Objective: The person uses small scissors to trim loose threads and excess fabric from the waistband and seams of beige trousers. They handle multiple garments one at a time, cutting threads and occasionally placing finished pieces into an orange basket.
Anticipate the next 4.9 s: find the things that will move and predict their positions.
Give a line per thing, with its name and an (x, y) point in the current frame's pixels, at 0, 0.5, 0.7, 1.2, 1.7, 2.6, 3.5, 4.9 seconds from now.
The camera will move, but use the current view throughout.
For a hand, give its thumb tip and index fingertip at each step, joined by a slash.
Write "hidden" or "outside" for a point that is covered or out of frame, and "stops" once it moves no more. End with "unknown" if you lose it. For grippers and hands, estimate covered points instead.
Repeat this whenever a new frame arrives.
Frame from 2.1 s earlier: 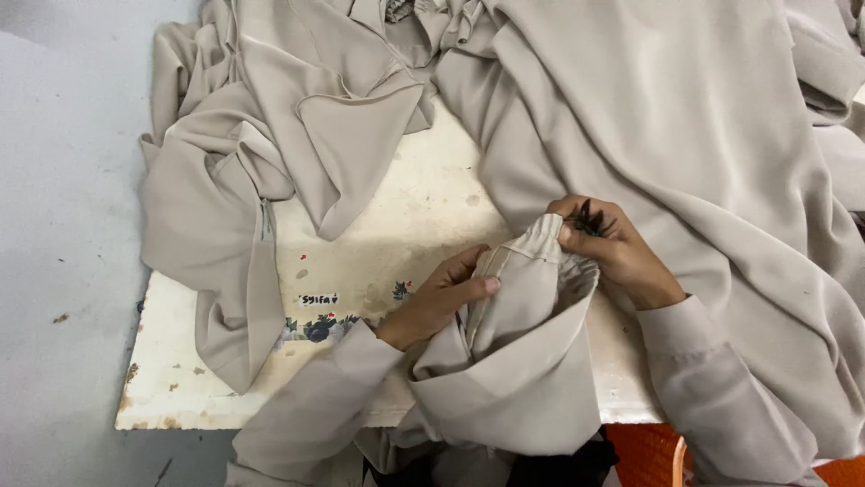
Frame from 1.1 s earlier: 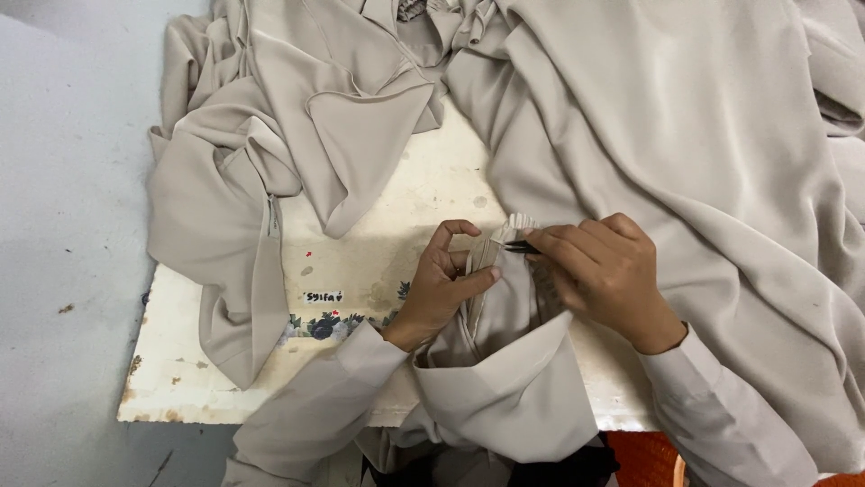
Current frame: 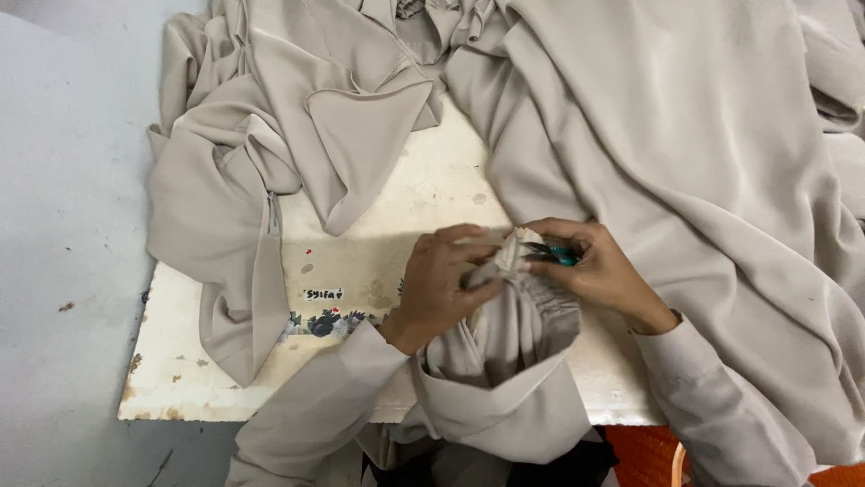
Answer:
small teal-handled thread scissors: (551, 253) (597, 235) (588, 233) (536, 285) (531, 250) (522, 255) (533, 257) (510, 263)
left hand: (505, 279)/(483, 228) (510, 300)/(489, 253) (515, 317)/(490, 257) (505, 277)/(472, 243) (496, 263)/(456, 237) (496, 269)/(457, 242) (507, 272)/(468, 243) (488, 273)/(459, 253)
right hand: (519, 267)/(512, 227) (560, 227)/(532, 209) (550, 228)/(529, 204) (524, 275)/(508, 257) (512, 259)/(518, 234) (508, 257)/(516, 243) (494, 281)/(510, 227) (507, 269)/(505, 245)

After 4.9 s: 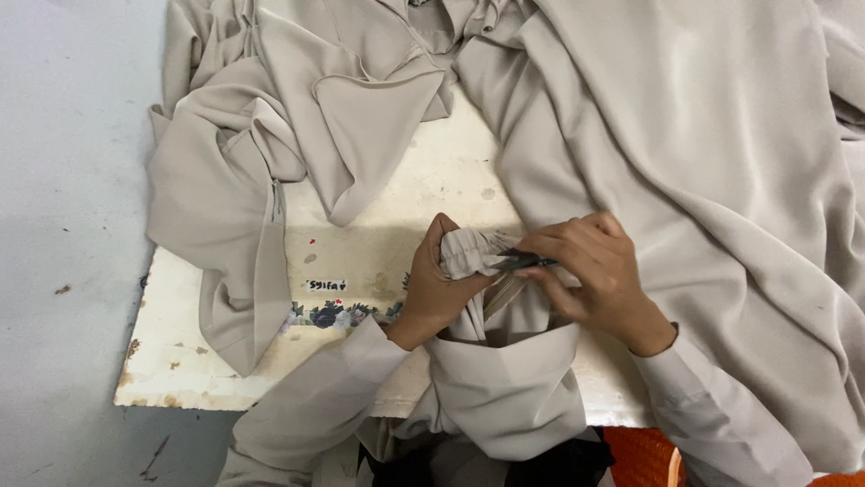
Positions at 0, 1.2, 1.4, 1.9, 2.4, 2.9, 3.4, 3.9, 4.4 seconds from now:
beige trousers with elastic waistband: (503, 352) (500, 350) (501, 351) (501, 350) (525, 330) (531, 315) (520, 316) stops
small teal-handled thread scissors: (522, 260) (509, 255) (509, 254) (561, 259) (631, 219) (557, 182) (539, 198) stops
left hand: (496, 269)/(467, 248) (496, 265)/(464, 242) (495, 264)/(464, 241) (508, 271)/(473, 240) (508, 262)/(500, 217) (512, 188)/(482, 194) (499, 204)/(493, 195) (502, 205)/(495, 205) (504, 208)/(497, 205)
right hand: (518, 265)/(517, 241) (514, 253)/(510, 245) (515, 250)/(512, 244) (511, 271)/(529, 203) (594, 200)/(589, 189) (543, 186)/(534, 158) (517, 197)/(530, 188) stops

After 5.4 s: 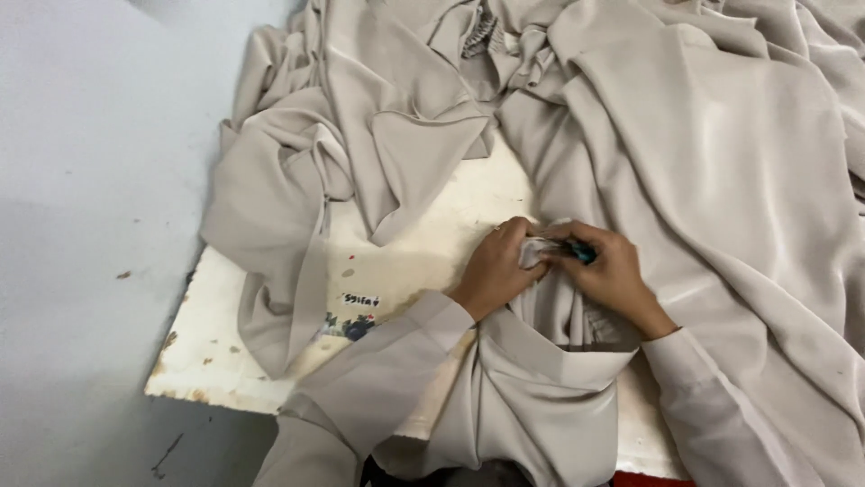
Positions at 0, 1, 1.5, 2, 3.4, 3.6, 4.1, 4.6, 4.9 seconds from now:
beige trousers with elastic waistband: (541, 365) (542, 324) (547, 328) (544, 345) (547, 352) (547, 352) (545, 353) (553, 359) (554, 359)
small teal-handled thread scissors: (568, 248) (643, 257) (677, 237) (614, 241) (573, 249) (574, 251) (572, 249) (594, 246) (588, 249)
left hand: (541, 261)/(533, 238) (470, 196)/(453, 174) (520, 242)/(512, 179) (526, 230)/(518, 229) (539, 243)/(513, 248) (530, 244)/(510, 248) (526, 247)/(507, 251) (554, 273)/(528, 259) (565, 268)/(535, 255)
right hand: (549, 251)/(554, 230) (668, 214)/(661, 230) (673, 222)/(656, 202) (618, 240)/(600, 225) (554, 246)/(578, 237) (554, 244)/(579, 237) (558, 247)/(584, 239) (574, 248)/(567, 226) (547, 254)/(557, 211)

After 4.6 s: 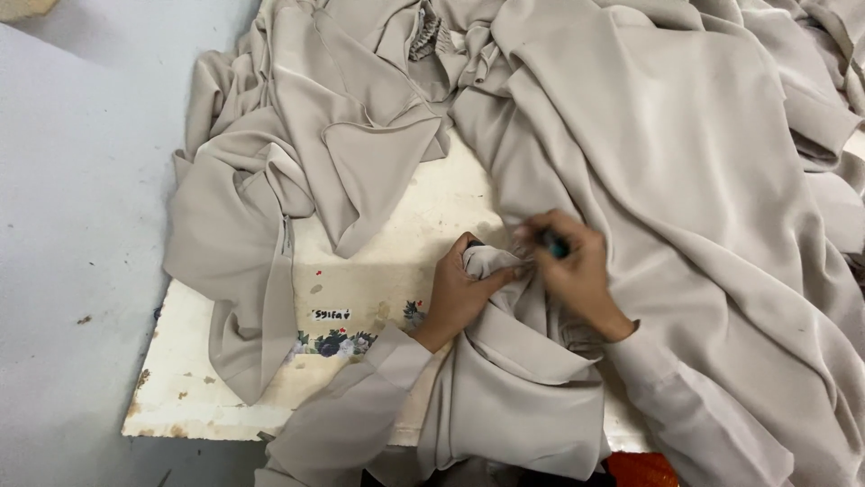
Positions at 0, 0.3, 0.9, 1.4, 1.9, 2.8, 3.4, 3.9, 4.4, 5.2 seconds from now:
small teal-handled thread scissors: (549, 241) (542, 245) (535, 245) (516, 255) (520, 256) (550, 277) (563, 252) (651, 185) (804, 171) (515, 247)
left hand: (514, 271)/(489, 260) (522, 266)/(493, 255) (506, 253)/(475, 246) (502, 254)/(473, 256) (505, 255)/(472, 258) (489, 258)/(470, 262) (483, 254)/(470, 266) (488, 253)/(467, 255) (490, 251)/(467, 244) (505, 267)/(480, 259)
right hand: (530, 245)/(520, 224) (504, 254)/(508, 210) (514, 250)/(537, 225) (497, 254)/(524, 240) (499, 254)/(526, 240) (507, 288)/(511, 282) (538, 251)/(539, 249) (679, 194)/(669, 182) (796, 191)/(805, 137) (518, 247)/(516, 238)

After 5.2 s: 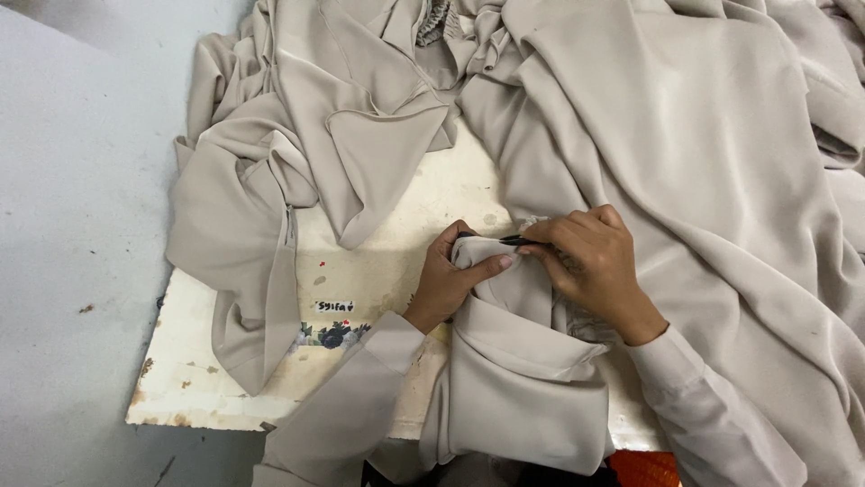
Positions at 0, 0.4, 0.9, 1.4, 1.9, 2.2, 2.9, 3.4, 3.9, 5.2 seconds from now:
beige trousers with elastic waistband: (524, 352) (525, 353) (524, 351) (525, 345) (526, 348) (525, 350) (524, 348) (527, 359) (541, 381) (563, 432)
small teal-handled thread scissors: (520, 241) (514, 242) (573, 240) (546, 265) (560, 253) (562, 266) (670, 176) (570, 304) (580, 340) (594, 353)
left hand: (510, 261)/(484, 252) (508, 263)/(484, 254) (499, 267)/(476, 253) (503, 252)/(478, 231) (479, 230)/(451, 242) (480, 234)/(464, 233) (472, 229)/(472, 224) (481, 244)/(487, 215) (495, 280)/(493, 228) (541, 339)/(537, 257)
right hand: (524, 241)/(521, 231) (524, 235)/(526, 240) (561, 231)/(552, 224) (565, 241)/(546, 238) (542, 264)/(546, 232) (525, 255)/(527, 254) (654, 178)/(682, 173) (554, 310)/(531, 268) (555, 344)/(553, 307) (579, 359)/(579, 340)

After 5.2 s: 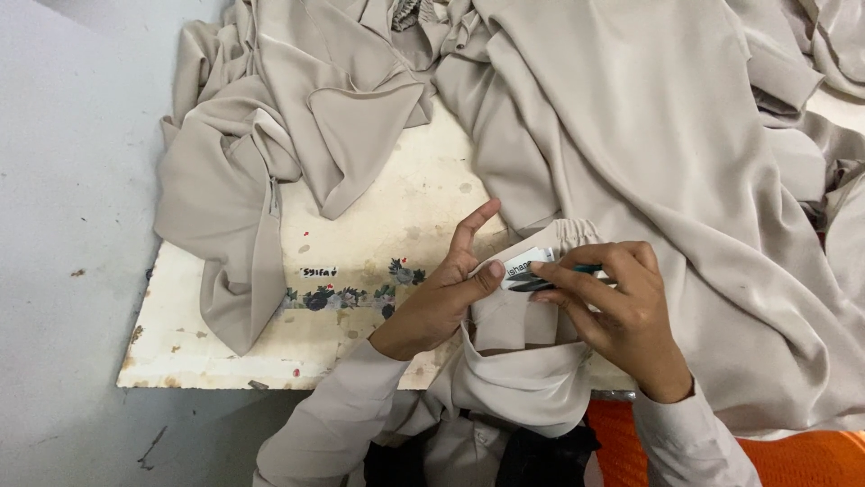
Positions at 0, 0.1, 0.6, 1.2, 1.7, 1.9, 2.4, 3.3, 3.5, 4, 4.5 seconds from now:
beige trousers with elastic waistband: (524, 346) (524, 345) (519, 345) (516, 331) (513, 331) (516, 336) (470, 326) (496, 338) (498, 338) (499, 336) (500, 351)
small teal-handled thread scissors: (551, 277) (551, 278) (547, 283) (590, 368) (592, 366) (592, 350) (708, 292) (609, 287) (627, 279) (579, 277) (528, 308)
left hand: (501, 260)/(500, 196) (501, 260)/(502, 198) (502, 256)/(502, 199) (477, 236)/(479, 192) (473, 236)/(464, 189) (502, 252)/(492, 195) (451, 224)/(446, 173) (455, 316)/(463, 286) (455, 306)/(461, 298) (492, 307)/(464, 302) (496, 312)/(471, 311)
right hand: (540, 286)/(538, 266) (537, 286)/(536, 269) (532, 290)/(527, 276) (546, 354)/(549, 351) (566, 346)/(554, 346) (558, 330)/(552, 334) (650, 271)/(686, 236) (583, 284)/(569, 281) (590, 279)/(584, 279) (570, 277)/(570, 271) (510, 316)/(522, 296)

